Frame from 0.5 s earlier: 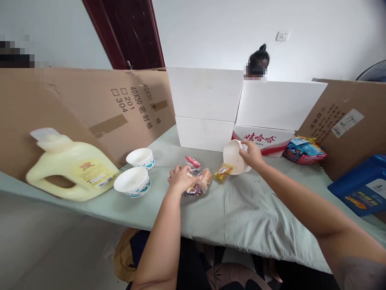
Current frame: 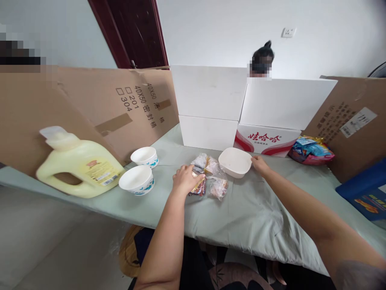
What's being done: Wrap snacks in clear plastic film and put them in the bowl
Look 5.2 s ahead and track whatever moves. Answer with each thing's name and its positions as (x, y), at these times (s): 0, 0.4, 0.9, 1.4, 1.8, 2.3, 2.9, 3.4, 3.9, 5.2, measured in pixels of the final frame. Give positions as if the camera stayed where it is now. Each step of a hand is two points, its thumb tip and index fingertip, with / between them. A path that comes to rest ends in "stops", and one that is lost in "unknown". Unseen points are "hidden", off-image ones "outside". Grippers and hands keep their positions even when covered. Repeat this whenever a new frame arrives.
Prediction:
white square bowl: (235, 163) (243, 158) stops
white paper cup with blue pattern: (137, 180) (137, 180) (233, 164) (249, 185) (250, 181) (269, 170) (277, 166) stops
white utility knife: (294, 203) (294, 203) (294, 203) (289, 193) (316, 202) (316, 202) (295, 193) (293, 192) (315, 190) (315, 190)
small orange snack packet: (218, 188) (218, 188) (221, 188) (224, 187) (219, 183) (251, 188) (262, 197) (266, 197) (270, 195) (269, 191)
clear plastic film sheet: (218, 188) (218, 188) (221, 187) (223, 187) (218, 182) (247, 188) (257, 198) (258, 199) (261, 199) (274, 189)
left hand: (203, 174)/(195, 167) (171, 166)/(163, 161) (229, 179)/(234, 178) (225, 179)/(221, 166) (223, 200)/(221, 186) (241, 195)/(246, 180) (243, 201)/(255, 193) (249, 206)/(253, 190) (248, 191)/(249, 193) (246, 193)/(249, 186)
right hand: (249, 154)/(251, 152) (234, 171)/(233, 166) (257, 193)/(256, 172) (284, 186)/(288, 179) (260, 191)/(255, 183) (278, 184)/(274, 179) (293, 203)/(290, 203) (289, 203)/(279, 200) (272, 204)/(268, 195) (304, 185)/(299, 184)

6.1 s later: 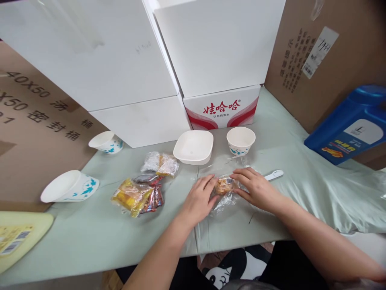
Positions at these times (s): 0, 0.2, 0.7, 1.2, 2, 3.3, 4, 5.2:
small orange snack packet: (224, 186) (226, 186) (201, 144) stops
clear plastic film sheet: (225, 188) (228, 188) (221, 191) (224, 197) (228, 203) (233, 191) (223, 191) (223, 192)
left hand: (217, 194)/(220, 180) (217, 195)/(222, 182) (189, 168)/(181, 159) (205, 231)/(205, 232) (206, 191)/(201, 187) (207, 197)/(211, 192) (189, 205)/(195, 184) (191, 187)/(191, 189)
right hand: (235, 188)/(230, 178) (239, 200)/(233, 175) (239, 198)/(235, 181) (254, 219)/(251, 220) (248, 186)/(248, 186) (261, 167)/(255, 160) (257, 216)/(251, 207) (259, 185)/(258, 191)

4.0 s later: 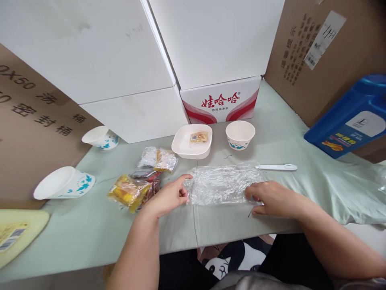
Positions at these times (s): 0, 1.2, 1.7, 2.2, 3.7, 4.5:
clear plastic film sheet: (222, 185) (222, 187) (222, 183) (232, 193) (232, 189) (234, 189)
left hand: (188, 200)/(194, 180) (189, 182)/(189, 184) (187, 176)/(186, 172) (223, 207)/(232, 198) (217, 198)/(230, 197) (220, 198)/(230, 197)
right hand: (256, 209)/(251, 201) (258, 180)/(257, 185) (253, 176)/(254, 178) (263, 217)/(247, 214) (240, 215)/(230, 194) (236, 180)/(234, 179)

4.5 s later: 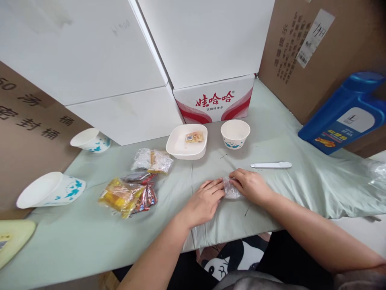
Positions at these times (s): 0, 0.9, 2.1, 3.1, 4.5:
white utility knife: (271, 165) (271, 165) (271, 165) (245, 169) (263, 173)
slim yellow snack packet: (160, 161) (160, 161) (211, 190) (215, 186) (213, 187)
clear plastic film sheet: (230, 188) (225, 186) (233, 129) hidden hidden
clear plastic film sheet: (160, 161) (160, 161) (213, 190) (215, 186) (216, 190)
left hand: (217, 199)/(227, 197) (203, 181)/(206, 179) (207, 189)/(207, 191) (213, 189)/(211, 175) (205, 185)/(207, 177)
right hand: (232, 180)/(230, 178) (232, 188)/(224, 191) (233, 130)/(232, 132) (246, 170)/(241, 168) (219, 200)/(207, 181)

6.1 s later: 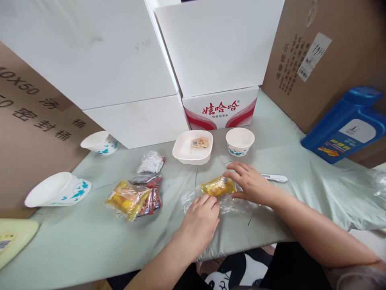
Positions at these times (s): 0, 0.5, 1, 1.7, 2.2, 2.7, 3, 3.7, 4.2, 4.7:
slim yellow snack packet: (218, 187) (222, 188) (215, 188) (211, 183) (218, 183) (200, 141) (191, 153) stops
clear plastic film sheet: (218, 200) (229, 194) (213, 195) (216, 198) (218, 200) (223, 192) (219, 198) (224, 206) stops
left hand: (216, 215)/(220, 214) (217, 201)/(224, 189) (224, 214)/(229, 213) (217, 242)/(216, 242) (211, 216)/(207, 210) (222, 239)/(211, 231) (211, 243)/(211, 228) (189, 223)/(188, 224) (187, 225)/(185, 225) (192, 220)/(196, 208)
right hand: (234, 196)/(225, 177) (236, 169)/(234, 171) (229, 195)/(229, 196) (221, 197)/(217, 178) (229, 185)/(222, 176) (207, 142)/(205, 138) (206, 173)/(203, 171) (261, 227)/(252, 232) (255, 202)/(252, 204) (247, 194)/(248, 191)

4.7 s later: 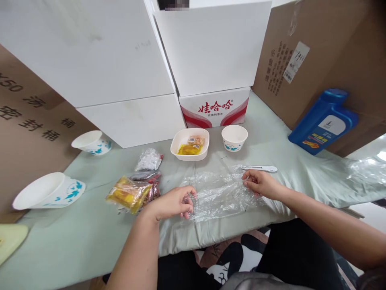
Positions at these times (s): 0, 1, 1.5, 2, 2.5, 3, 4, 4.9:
white utility knife: (259, 168) (259, 168) (254, 159) (264, 165) stops
clear plastic film sheet: (221, 196) (222, 187) (223, 186) (221, 186) (226, 180) (223, 180) (228, 192) (226, 184)
left hand: (193, 210)/(196, 200) (219, 202)/(222, 191) (216, 203)/(219, 184) (216, 207)/(214, 198) (192, 197)/(194, 198) (193, 181)/(193, 179) (221, 207)/(226, 192) (231, 228)/(240, 197)
right hand: (243, 184)/(243, 182) (246, 170)/(242, 167) (249, 175)/(246, 169) (258, 203)/(250, 194) (261, 181)/(257, 182) (251, 167)/(250, 168) (265, 217)/(256, 213) (220, 172)/(216, 171)

